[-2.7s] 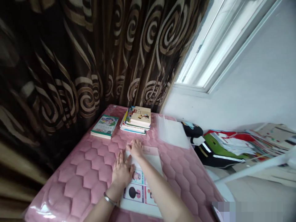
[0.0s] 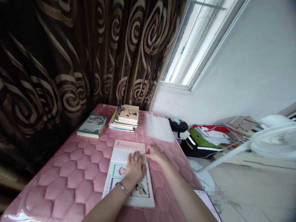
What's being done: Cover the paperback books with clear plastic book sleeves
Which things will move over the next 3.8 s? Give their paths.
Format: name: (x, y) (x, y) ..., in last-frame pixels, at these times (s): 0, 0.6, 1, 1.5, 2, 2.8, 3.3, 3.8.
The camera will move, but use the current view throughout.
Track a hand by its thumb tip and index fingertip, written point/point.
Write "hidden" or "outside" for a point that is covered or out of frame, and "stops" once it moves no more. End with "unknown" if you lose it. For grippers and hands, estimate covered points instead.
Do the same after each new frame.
pink paperback book in clear plastic sleeve: (129, 172) (129, 171) (130, 172) (128, 173) (130, 173) (129, 172) (130, 168) (135, 168)
left hand: (145, 164)/(142, 155) (142, 162)/(141, 154) (126, 148)/(125, 141) (122, 149)/(122, 141) (124, 148)/(122, 140) (144, 212)/(144, 190) (133, 196)/(137, 192) (109, 168)/(115, 172)
right hand: (143, 154)/(147, 151) (139, 150)/(140, 144) (139, 150)/(142, 144) (119, 146)/(122, 141) (139, 149)/(141, 144) (130, 146)/(132, 142) (138, 143)/(142, 146) unknown

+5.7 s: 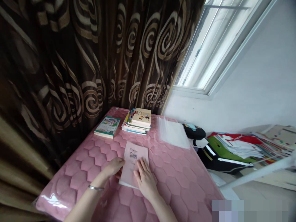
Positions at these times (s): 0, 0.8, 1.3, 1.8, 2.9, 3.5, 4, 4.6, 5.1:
pink paperback book in clear plastic sleeve: (136, 165) (135, 167) (136, 167) (136, 165) (136, 166) (136, 164) (137, 167) (142, 164) (145, 163)
left hand: (128, 158)/(126, 169) (121, 166)/(120, 169) (123, 166)/(121, 171) (125, 163)/(119, 175) (125, 172)/(121, 170) (128, 165)/(128, 166) (147, 179)/(148, 169) (126, 157)/(126, 151) (139, 158)/(141, 150)
right hand: (135, 171)/(137, 160) (125, 151)/(123, 145) (134, 156)/(137, 149) (118, 173)/(125, 161) (141, 152)/(144, 146) (139, 162)/(136, 155) (144, 156)/(142, 156) (150, 156)/(148, 155) (154, 157)/(155, 152)

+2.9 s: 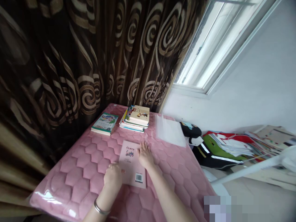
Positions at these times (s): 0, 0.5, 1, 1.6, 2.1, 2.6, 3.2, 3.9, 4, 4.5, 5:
pink paperback book in clear plastic sleeve: (133, 163) (132, 161) (133, 164) (138, 161) (141, 160) (139, 157) (139, 158) (140, 157) (140, 157) (140, 157) (140, 155)
left hand: (121, 170)/(117, 167) (125, 162)/(125, 163) (143, 177)/(144, 166) (123, 155)/(123, 149) (136, 155)/(138, 148) (137, 148)/(135, 140) (135, 149)/(135, 141) (137, 162)/(138, 151) (134, 165)/(135, 154) (136, 180)/(134, 154) (135, 173)/(135, 152)
right hand: (138, 149)/(141, 143) (135, 159)/(133, 152) (140, 154)/(139, 154) (147, 154)/(145, 152) (151, 154)/(152, 149) (150, 154)/(152, 147) (137, 147)/(139, 141) (146, 150)/(148, 143) (146, 150)/(148, 143) (146, 167)/(146, 157) (148, 175)/(146, 161)

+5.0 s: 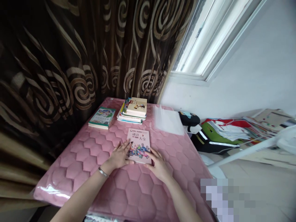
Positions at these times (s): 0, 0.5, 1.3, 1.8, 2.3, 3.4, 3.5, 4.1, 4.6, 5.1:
left hand: (134, 163)/(133, 144) (134, 162)/(136, 153) (127, 159)/(131, 153) (126, 159)/(130, 153) (124, 158)/(130, 153) (125, 158)/(128, 153) (125, 158)/(128, 153) (126, 160)/(128, 150) (123, 146)/(122, 138) (121, 136)/(121, 129)
right hand: (146, 164)/(144, 152) (143, 161)/(143, 152) (150, 161)/(147, 157) (150, 162)/(147, 157) (152, 161)/(148, 158) (152, 162)/(147, 157) (152, 162)/(147, 157) (144, 133)/(141, 130) (156, 141)/(156, 142) (156, 146)/(154, 146)

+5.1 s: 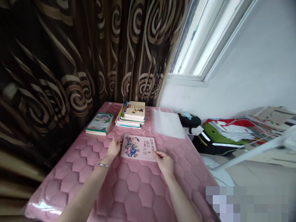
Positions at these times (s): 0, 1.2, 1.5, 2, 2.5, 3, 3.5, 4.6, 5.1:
left hand: (119, 142)/(119, 135) (123, 158)/(127, 149) (119, 156)/(123, 152) (120, 156)/(124, 154) (121, 155)/(123, 157) (139, 157)/(140, 157) (121, 155)/(125, 153) (136, 158)/(138, 156) (121, 155)/(124, 154)
right hand: (156, 152)/(154, 152) (155, 161)/(155, 158) (156, 162)/(155, 158) (156, 161)/(155, 158) (157, 160)/(154, 156) (143, 159)/(144, 157) (155, 160)/(151, 157) (142, 159)/(144, 155) (157, 160)/(153, 158)

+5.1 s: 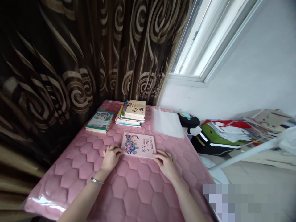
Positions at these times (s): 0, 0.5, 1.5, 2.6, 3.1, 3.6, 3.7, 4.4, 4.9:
left hand: (120, 152)/(123, 152) (120, 152)/(123, 152) (125, 150)/(127, 142) (133, 165)/(135, 160) (122, 162)/(128, 158) (128, 164)/(131, 159) (133, 165)/(135, 161) (124, 162)/(127, 159) (124, 160)/(125, 155)
right hand: (156, 158)/(152, 156) (149, 145)/(147, 143) (147, 151)/(148, 154) (139, 165)/(140, 161) (150, 165)/(147, 162) (145, 165)/(144, 161) (141, 165)/(141, 161) (147, 157)/(144, 157) (142, 136)/(140, 132)

